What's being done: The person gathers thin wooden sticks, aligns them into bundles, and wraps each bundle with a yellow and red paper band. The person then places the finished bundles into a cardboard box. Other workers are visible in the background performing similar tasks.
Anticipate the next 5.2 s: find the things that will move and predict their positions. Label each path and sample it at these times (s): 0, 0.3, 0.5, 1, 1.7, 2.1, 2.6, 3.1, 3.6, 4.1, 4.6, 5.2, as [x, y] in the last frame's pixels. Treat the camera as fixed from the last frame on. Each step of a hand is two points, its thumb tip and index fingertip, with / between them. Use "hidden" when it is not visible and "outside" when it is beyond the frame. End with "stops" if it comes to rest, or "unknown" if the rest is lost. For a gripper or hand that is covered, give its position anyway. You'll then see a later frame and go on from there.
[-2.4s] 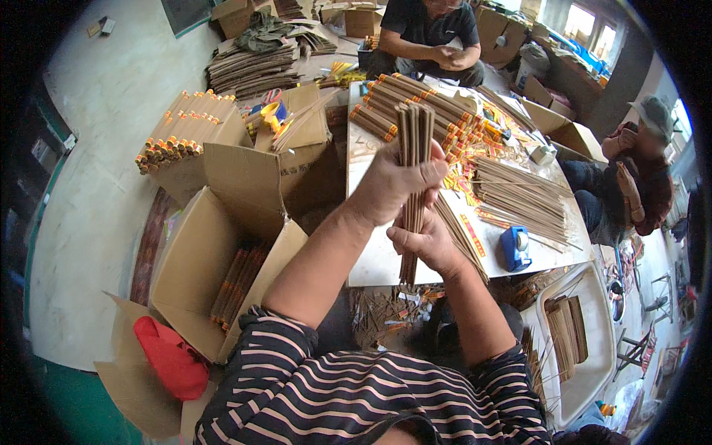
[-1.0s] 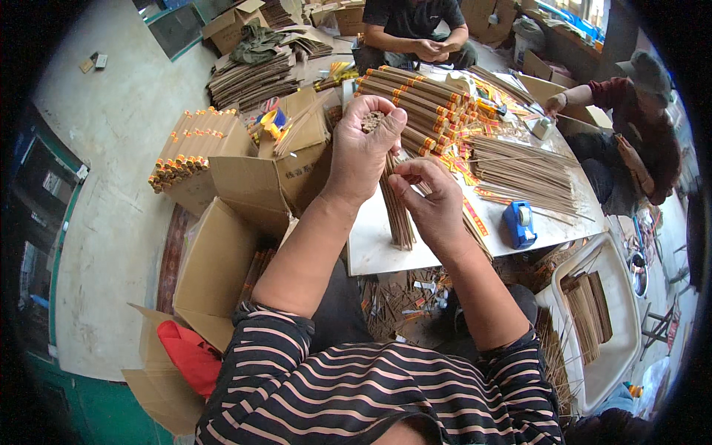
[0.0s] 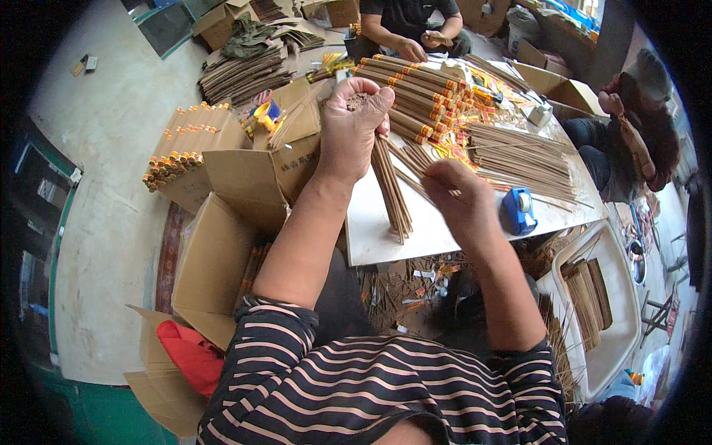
bundle of thin wooden sticks: [380, 165] [379, 166] [376, 167] [379, 162] [378, 193] [383, 198] [351, 206] [381, 217] [391, 220] [396, 223] [390, 210] [379, 140]
small handful of wooden sticks: [414, 161] [414, 161] [414, 161] [414, 161] [414, 161] [414, 161] [414, 161] [414, 161] [395, 168] [381, 161] [339, 164] hidden
single thin wooden stick: [417, 187] [562, 254] [576, 305] [562, 321] hidden hidden hidden hidden hidden hidden hidden hidden
left hand: [392, 93]/[378, 90] [391, 107]/[377, 93] [393, 134]/[386, 131] [403, 140]/[396, 140] [384, 159]/[381, 162] [393, 177]/[390, 188] [342, 171]/[339, 188] [383, 187]/[380, 198] [393, 192]/[391, 198] [396, 195]/[398, 200] [387, 184]/[397, 182] [401, 148]/[387, 128]
right hand: [425, 184]/[430, 177] [560, 259]/[564, 253] [577, 312]/[580, 311] [564, 320]/[567, 319] [401, 271]/[410, 265] [402, 266]/[410, 265] [423, 255]/[431, 262] [460, 218]/[469, 210] [461, 216]/[467, 208] [454, 204]/[462, 202] [416, 224]/[421, 233] [377, 204]/[393, 165]

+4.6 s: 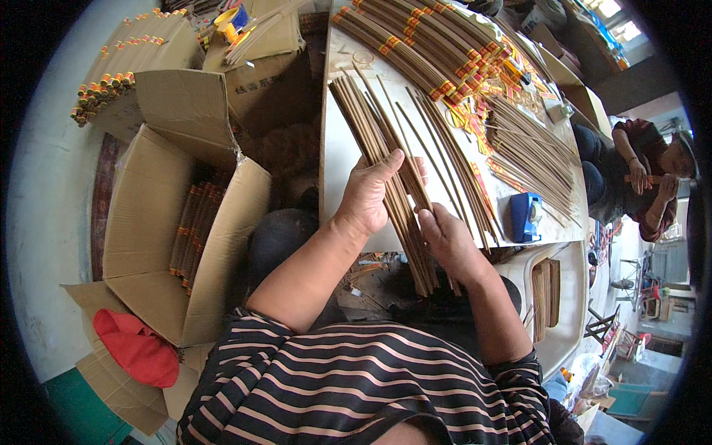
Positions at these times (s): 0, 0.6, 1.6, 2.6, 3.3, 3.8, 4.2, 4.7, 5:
bundle of thin wooden sticks: [389, 186] [429, 102] [433, 130] [434, 150] [428, 150] [400, 139] [426, 189] [401, 203] [397, 209]
left hand: [397, 153]/[408, 151] [482, 144]/[467, 97] [481, 143]/[467, 117] [481, 163]/[483, 120] [472, 157]/[459, 141] [441, 120]/[428, 114] [459, 134]/[450, 127] [407, 129]/[409, 133] [392, 135]/[402, 130]
right hand: [420, 214]/[420, 220] [388, 190]/[425, 138] [384, 166]/[407, 121] [505, 173]/[523, 140] unknown

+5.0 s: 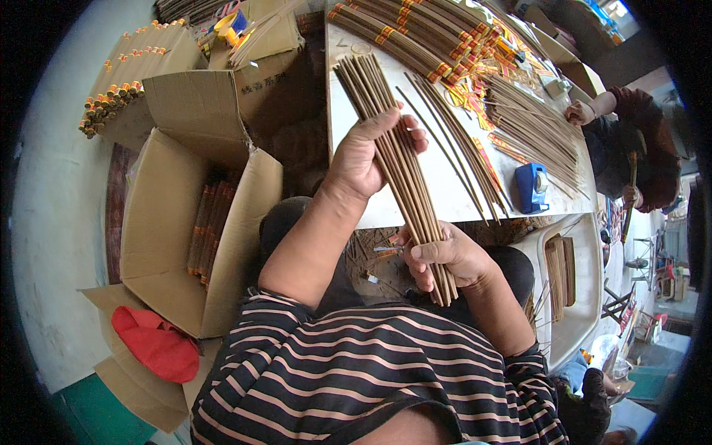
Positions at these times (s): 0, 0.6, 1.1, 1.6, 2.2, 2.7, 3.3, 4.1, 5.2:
bundle of thin wooden sticks: [403, 178] [394, 175] [393, 179] [388, 179] [385, 183] [387, 183] [385, 190] [386, 182] [317, 151]
left hand: [393, 110]/[401, 107] [399, 123]/[398, 125] [398, 121]/[396, 117] [396, 120]/[391, 121] [384, 115]/[384, 121] [396, 122]/[390, 122] [388, 122]/[381, 120] [387, 118]/[379, 118] [292, 100]/[296, 119]
right hand: [416, 255]/[402, 242] [396, 246]/[401, 238] [393, 256]/[400, 248] [388, 242]/[397, 235] [390, 256]/[391, 255] [380, 237]/[392, 233] [386, 255]/[389, 248] [384, 242]/[396, 241] [436, 230]/[445, 227]

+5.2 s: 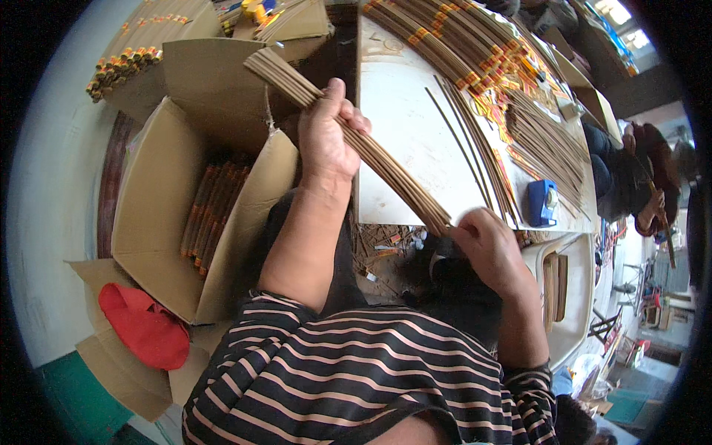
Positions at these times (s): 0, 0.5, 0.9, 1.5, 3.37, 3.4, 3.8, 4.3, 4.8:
bundle of thin wooden sticks: [353, 138] [376, 145] [397, 157] [393, 165] [395, 158] [395, 158] [388, 156] [390, 154] [393, 152]
left hand: [335, 82]/[335, 101] [374, 93]/[366, 104] [407, 105]/[403, 113] [399, 106]/[391, 112] [409, 117]/[400, 122] [409, 118]/[401, 122] [402, 110]/[390, 114] [405, 108]/[393, 123] [411, 113]/[398, 125]
right hand: [458, 233]/[466, 231] [492, 176]/[500, 170] [395, 221]/[400, 216] [401, 221]/[411, 219] [403, 223]/[416, 219] [406, 221]/[419, 217] [401, 224]/[414, 220] [413, 206]/[432, 189] [407, 207]/[421, 200]

